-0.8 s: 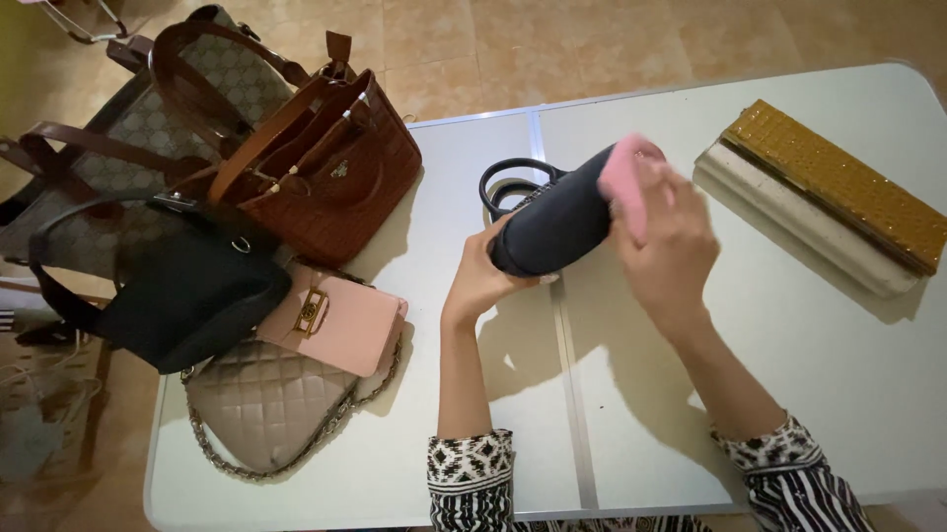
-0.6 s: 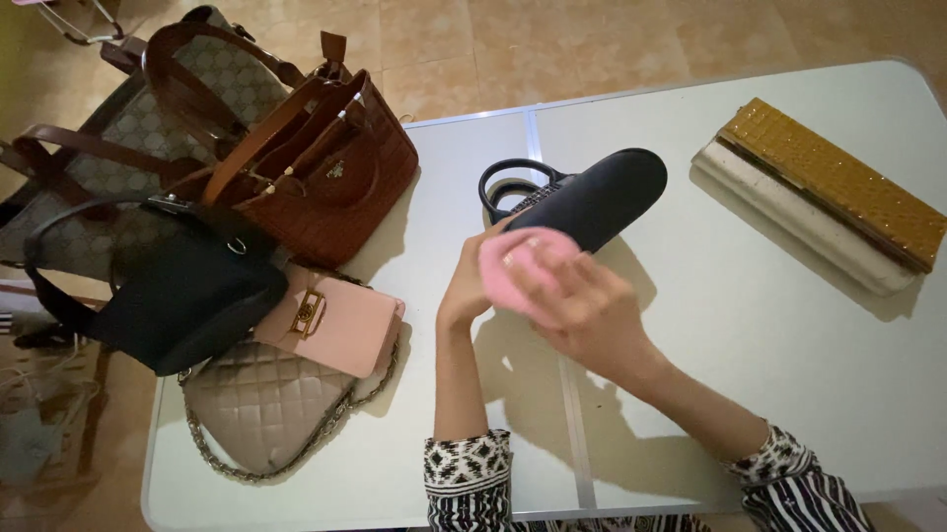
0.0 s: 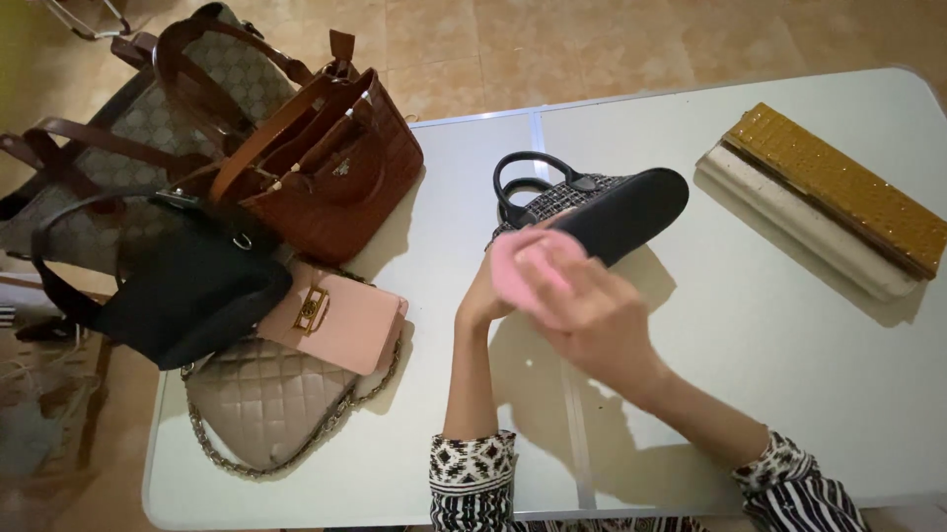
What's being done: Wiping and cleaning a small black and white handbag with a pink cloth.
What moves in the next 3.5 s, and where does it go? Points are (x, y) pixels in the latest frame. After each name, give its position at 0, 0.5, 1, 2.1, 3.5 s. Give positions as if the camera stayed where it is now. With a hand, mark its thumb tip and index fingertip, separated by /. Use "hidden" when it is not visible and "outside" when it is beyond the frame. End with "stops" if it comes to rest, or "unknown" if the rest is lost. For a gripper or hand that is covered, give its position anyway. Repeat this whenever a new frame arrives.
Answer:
small black and white handbag: (595, 213) (568, 235) (568, 229) (594, 214) (553, 220)
pink cloth: (530, 270) (613, 202) (643, 182) (541, 250) (568, 238)
left hand: (551, 275)/(555, 219) (553, 294)/(564, 221) (527, 290)/(540, 220) (549, 288)/(540, 227) (510, 264)/(532, 210)
right hand: (542, 292)/(543, 249) (611, 234)/(620, 182) (625, 219)/(651, 163) (537, 293)/(535, 237) (601, 225)/(588, 200)

